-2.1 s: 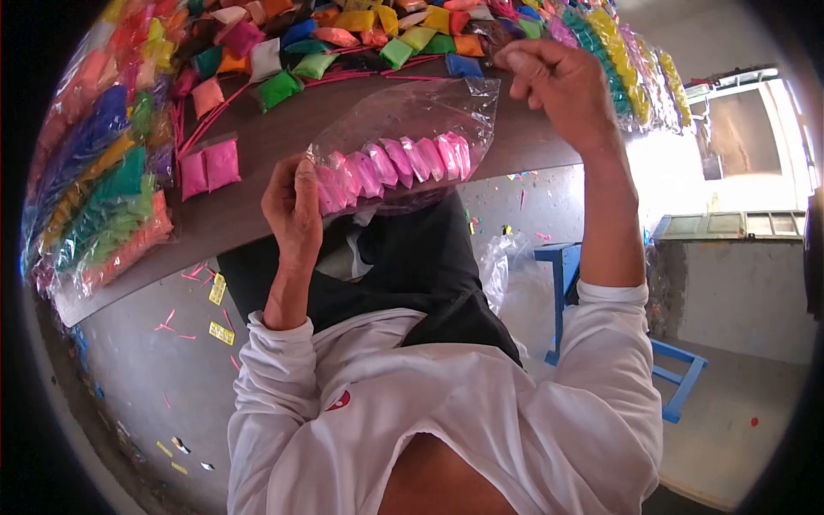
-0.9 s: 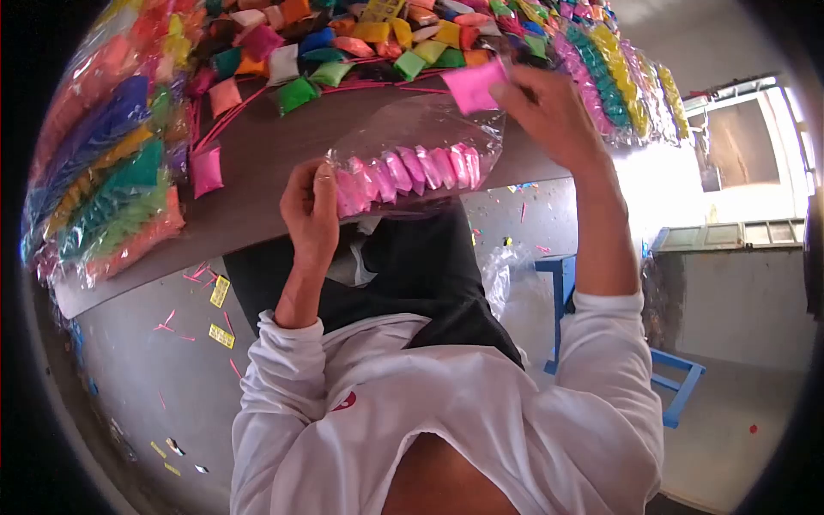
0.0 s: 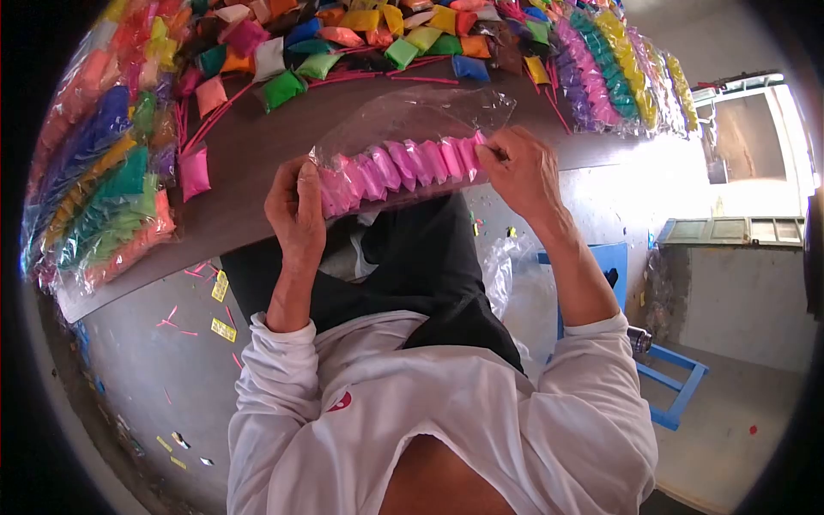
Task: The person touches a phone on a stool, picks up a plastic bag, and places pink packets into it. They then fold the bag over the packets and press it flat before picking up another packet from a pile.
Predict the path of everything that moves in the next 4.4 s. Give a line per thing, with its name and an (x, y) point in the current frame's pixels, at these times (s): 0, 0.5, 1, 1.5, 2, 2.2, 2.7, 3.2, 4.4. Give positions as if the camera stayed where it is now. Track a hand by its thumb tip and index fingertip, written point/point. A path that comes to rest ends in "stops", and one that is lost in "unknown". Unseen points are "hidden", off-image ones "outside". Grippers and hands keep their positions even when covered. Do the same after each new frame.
clear plastic bag of pink packets: (402, 157) (393, 157) (354, 196) (396, 162) (392, 163) (389, 164) (389, 162) (389, 161) (384, 165)
small pink packet: (194, 173) (194, 173) (189, 175) (227, 80) (420, 150) (401, 154) (388, 154) (405, 152) (403, 167)
right hand: (485, 151)/(493, 150) (472, 88)/(474, 80) (191, 183)/(194, 156) (214, 90)/(230, 66) (432, 144)/(442, 155) (409, 153)/(426, 145) (399, 146)/(423, 148) (419, 143)/(425, 122) (396, 157)/(415, 150)

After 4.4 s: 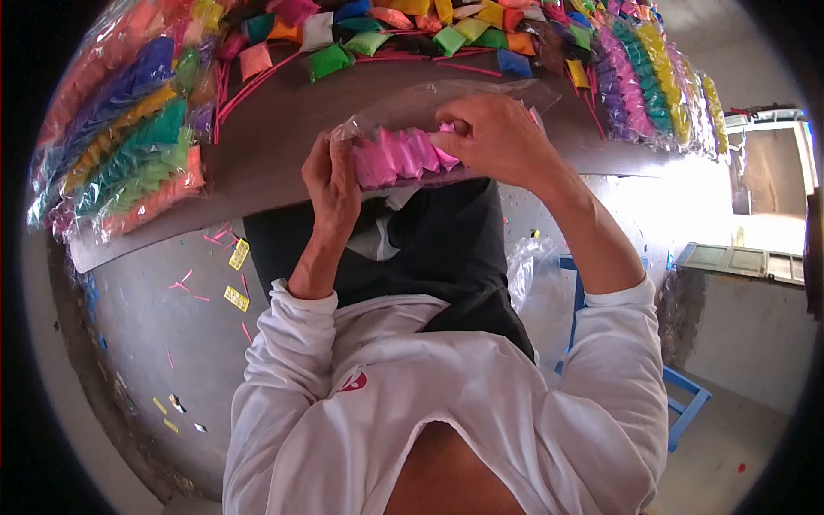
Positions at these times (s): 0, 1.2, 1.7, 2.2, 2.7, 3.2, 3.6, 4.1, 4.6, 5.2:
clear plastic bag of pink packets: (427, 142) (449, 135) (439, 140) (440, 139) (435, 137) (445, 141) (441, 143) (435, 145) (432, 136) (421, 117)
left hand: (340, 135)/(358, 138) (341, 134)/(357, 136) (339, 124)/(357, 130) (342, 110)/(354, 131) (343, 119)/(355, 133) (348, 121)/(357, 129) (340, 121)/(352, 134) (342, 121)/(356, 131) (335, 104)/(342, 126) (329, 76)/(324, 98)
right hand: (442, 134)/(459, 131) (549, 149)/(545, 103) (490, 171)/(487, 115) (460, 180)/(446, 117) (406, 189)/(378, 128) (505, 177)/(498, 99) (491, 173)/(489, 114) (433, 182)/(403, 123) (400, 165)/(380, 131) (369, 142)/(349, 97)

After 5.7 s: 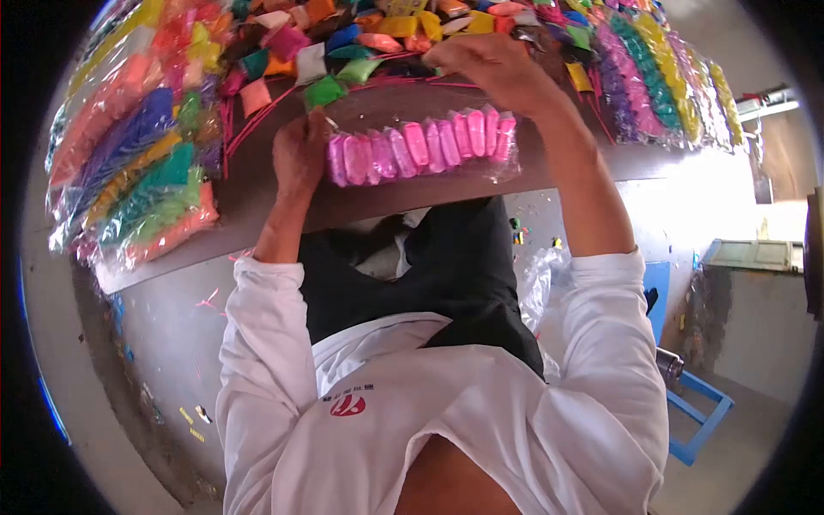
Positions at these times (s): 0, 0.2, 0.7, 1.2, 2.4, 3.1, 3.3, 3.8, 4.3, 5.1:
clear plastic bag of pink packets: (420, 144) (421, 144) (420, 151) (417, 152) (422, 155) (430, 159) (433, 159) (442, 159) stops
left hand: (319, 109)/(321, 129) (321, 107)/(323, 129) (317, 111)/(320, 133) (316, 112)/(319, 134) (389, 137)/(376, 135) (407, 126)/(384, 136) (424, 122)/(395, 134) (426, 126)/(393, 141) (423, 126)/(390, 143) (436, 164)/(408, 154)
right hand: (436, 64)/(432, 56) (487, 88)/(484, 76) (457, 128)/(459, 112) (457, 156)/(468, 131) (400, 170)/(407, 139) (457, 166)/(464, 128) (460, 166)/(470, 137) (504, 170)/(505, 136) (508, 168)/(505, 142) (525, 107)/(525, 84)

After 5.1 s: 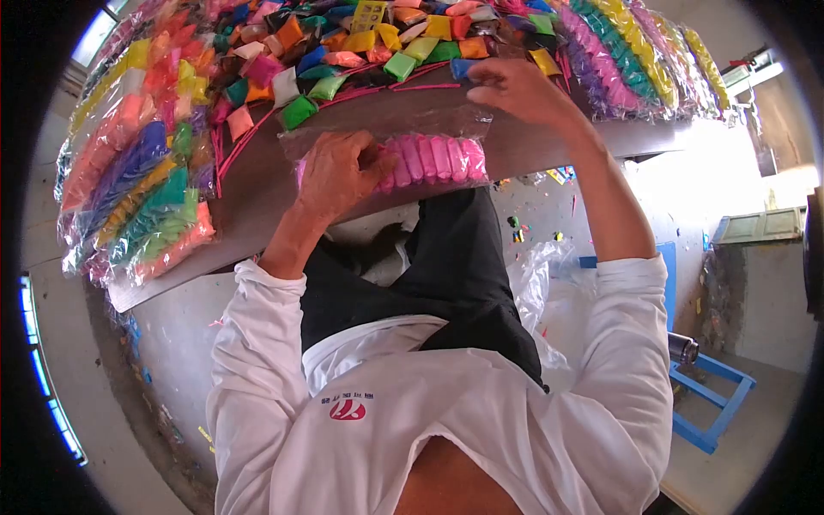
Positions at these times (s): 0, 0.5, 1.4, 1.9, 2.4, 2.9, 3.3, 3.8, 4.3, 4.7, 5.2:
clear plastic bag of pink packets: (399, 157) (391, 160) (371, 172) (369, 171) (375, 173) (394, 173) (393, 171) (389, 173) (390, 174) (384, 177) (395, 163)
left hand: (394, 161)/(368, 156) (394, 159)/(373, 158) (328, 149)/(319, 151) (259, 148)/(283, 167) (285, 175)/(293, 189) (287, 185)/(294, 199) (287, 188)/(294, 204) (295, 198)/(296, 209) (300, 199)/(295, 212) (302, 202)/(298, 214) (263, 178)/(274, 198)
right hand: (476, 96)/(476, 74) (407, 116)/(411, 112) (418, 164)/(407, 159) (415, 173)/(404, 169) (427, 177)/(423, 170) (508, 114)/(503, 140) (493, 134)/(489, 140) (488, 153)/(492, 159) (492, 159)/(507, 135) (441, 189)/(434, 169) (436, 145)/(437, 143)

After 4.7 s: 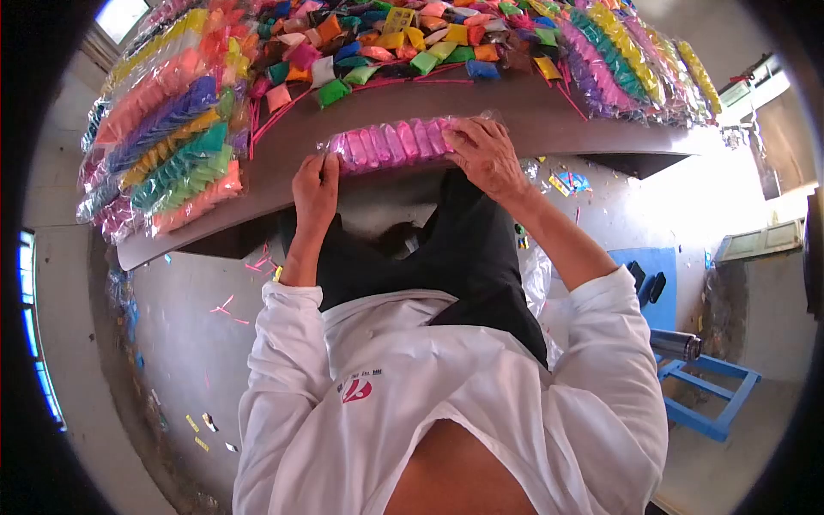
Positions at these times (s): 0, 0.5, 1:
clear plastic bag of pink packets: (407, 142) (417, 136) (395, 93)
left hand: (334, 154)/(328, 169) (300, 135)/(306, 156) (287, 129)/(298, 148)
right hand: (456, 155)/(450, 135) (452, 120)/(453, 122) (406, 67)/(406, 38)

